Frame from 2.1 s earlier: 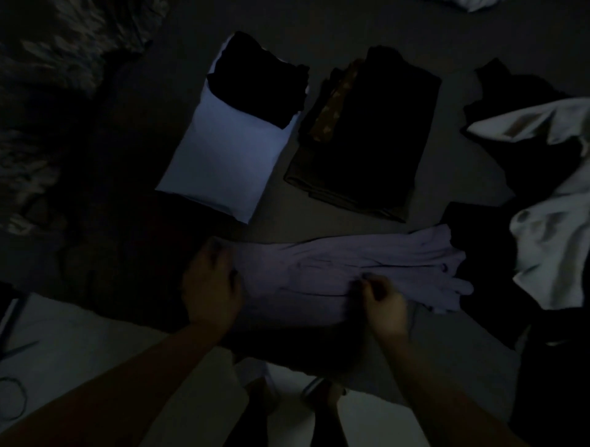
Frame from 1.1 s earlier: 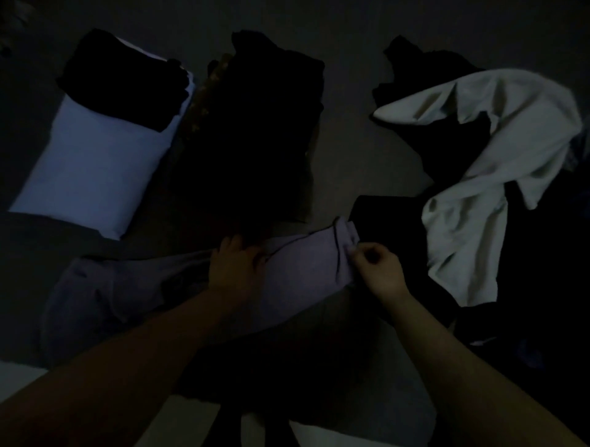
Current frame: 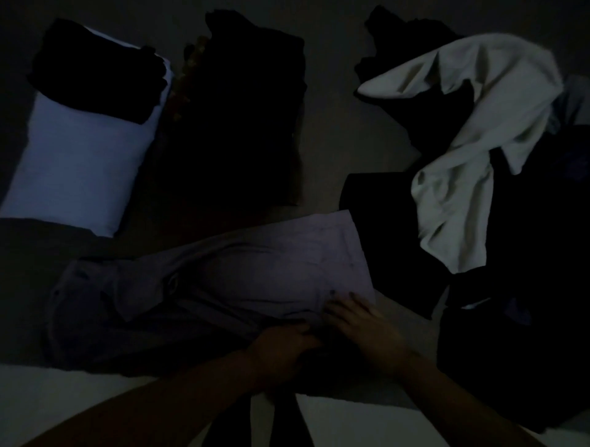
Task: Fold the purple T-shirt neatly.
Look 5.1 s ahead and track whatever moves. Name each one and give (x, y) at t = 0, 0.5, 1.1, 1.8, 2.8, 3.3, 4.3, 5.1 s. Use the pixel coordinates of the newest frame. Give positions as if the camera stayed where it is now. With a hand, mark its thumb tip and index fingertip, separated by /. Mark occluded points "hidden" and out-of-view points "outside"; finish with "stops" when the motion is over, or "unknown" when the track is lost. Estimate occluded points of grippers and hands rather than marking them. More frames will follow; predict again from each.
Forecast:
purple T-shirt: (221, 290) (219, 300) (210, 271) (218, 253) (227, 273) (248, 286) (242, 271) (236, 257)
left hand: (312, 364)/(321, 360) (300, 378)/(306, 345) (287, 249)/(284, 249) (303, 232)/(301, 232) (290, 252)/(278, 240) (133, 284)/(98, 279) (201, 296)/(202, 275) (156, 288)/(118, 265)
right hand: (346, 336)/(326, 312) (377, 372)/(365, 367) (358, 264)/(357, 256) (358, 238)/(352, 232) (382, 278)/(389, 285) (342, 254)/(372, 256) (259, 261)/(261, 246) (304, 248)/(335, 242)

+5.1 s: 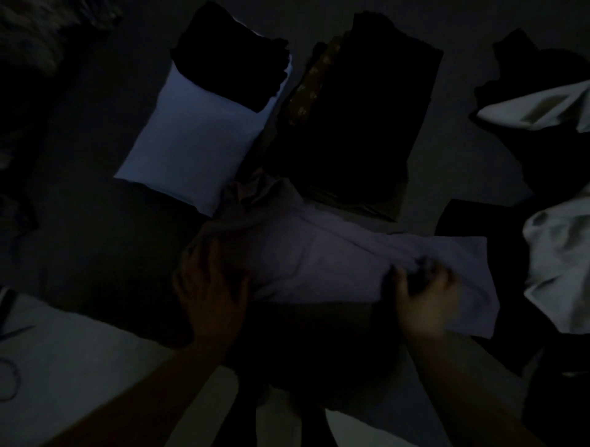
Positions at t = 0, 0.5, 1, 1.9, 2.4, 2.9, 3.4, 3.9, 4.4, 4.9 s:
purple T-shirt: (327, 263) (328, 276) (328, 289) (304, 293) (354, 290) (341, 303) (387, 303) (398, 307) (343, 299) (342, 294)

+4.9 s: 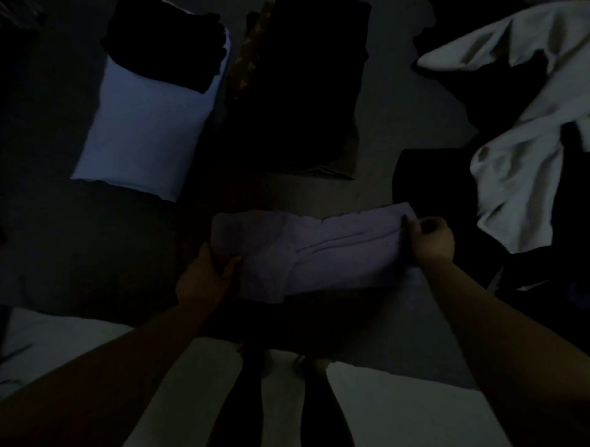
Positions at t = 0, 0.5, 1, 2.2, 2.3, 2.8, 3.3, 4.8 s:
purple T-shirt: (313, 253) (319, 253) (313, 255) (347, 245) (356, 248) (374, 249) (319, 245) (149, 17)
left hand: (241, 255)/(212, 246) (229, 208)/(209, 209) (238, 261)/(213, 250) (288, 237)/(286, 230) (304, 242)/(299, 239) (340, 242)/(318, 242) (273, 219)/(272, 204) (184, 77)/(188, 46)
right hand: (410, 217)/(419, 227) (415, 274)/(425, 277) (406, 218)/(416, 223) (335, 229)/(332, 231) (369, 227)/(362, 228) (406, 238)/(408, 235) (343, 243)/(347, 226) (193, 75)/(196, 48)

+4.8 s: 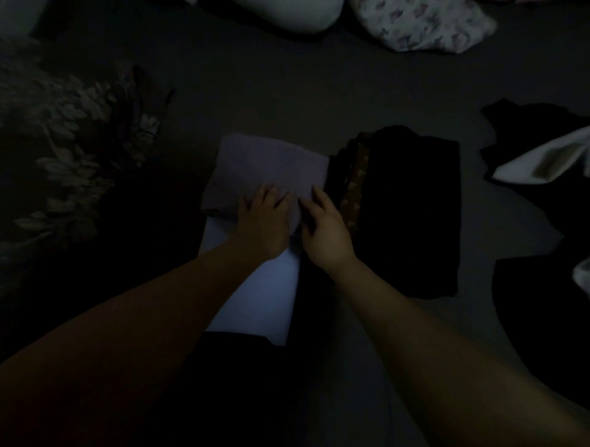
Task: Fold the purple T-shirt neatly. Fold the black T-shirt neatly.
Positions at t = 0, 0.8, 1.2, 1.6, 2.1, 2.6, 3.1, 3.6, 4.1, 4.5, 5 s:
black T-shirt: outside outside outside outside (552, 335) (450, 385) (441, 389) (467, 390) (501, 422) outside outside
left hand: (289, 219)/(289, 188) (528, 364)/(510, 319) outside/(580, 355) outside/(574, 401) outside outside/(506, 443) outside (553, 429)/(553, 367) outside unknown
right hand: (303, 220)/(302, 193) outside outside outside outside (569, 415)/(545, 415) (544, 387)/(553, 390) (582, 442)/(589, 434) outside unknown

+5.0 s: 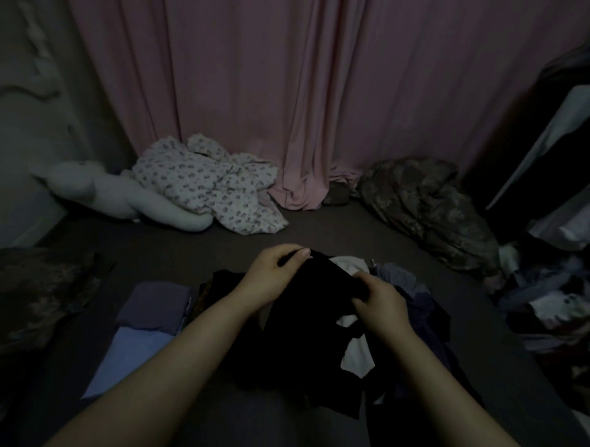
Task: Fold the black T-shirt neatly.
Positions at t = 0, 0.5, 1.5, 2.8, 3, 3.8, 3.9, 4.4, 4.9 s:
black T-shirt: (304, 318) (291, 318) (286, 357) (271, 391) (274, 382) (274, 443) (274, 445) (275, 446) (273, 428)
left hand: (308, 252)/(316, 257) (247, 279)/(241, 268) (220, 349)/(207, 335) (221, 315)/(221, 311) (222, 305)/(222, 304) outside outside (229, 405)/(204, 413) (207, 369)/(203, 368)
right hand: (351, 293)/(351, 293) (386, 260)/(377, 259) (395, 332)/(385, 308) (328, 310)/(333, 314) (327, 294)/(327, 303) outside outside (323, 413)/(329, 417) (315, 365)/(320, 365)

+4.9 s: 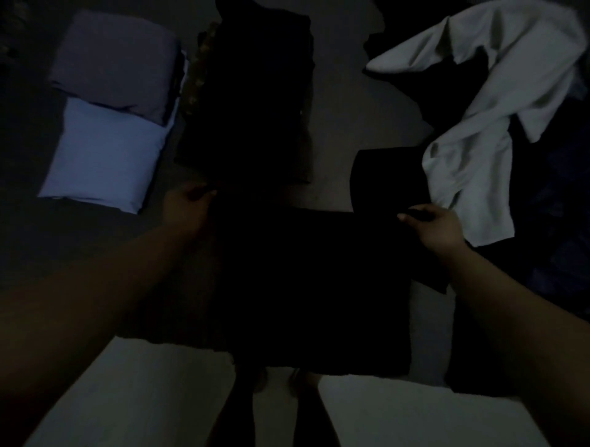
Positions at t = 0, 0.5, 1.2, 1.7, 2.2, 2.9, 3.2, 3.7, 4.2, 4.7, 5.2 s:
black T-shirt: (313, 281) (312, 264) (318, 260) (316, 276) (310, 272) (257, 274) (261, 269) (278, 270) (266, 274) (277, 263) (277, 261)
left hand: (214, 190)/(209, 186) (245, 287)/(217, 282) (252, 274)/(251, 272) (241, 332)/(233, 322) (247, 292)/(224, 283) (241, 288)/(243, 287) (257, 313)/(246, 298) (298, 327)/(295, 306) (278, 339)/(268, 327) (258, 287)/(229, 278) (257, 249)/(255, 252)
right hand: (398, 213)/(405, 213) (365, 295)/(388, 288) (404, 292)/(394, 281) (428, 327)/(408, 325) (385, 296)/(390, 289) (248, 256)/(259, 243) (259, 237)/(279, 231) (353, 198)/(359, 217) (255, 196)/(258, 190) (310, 275)/(317, 275) (312, 256)/(307, 260)

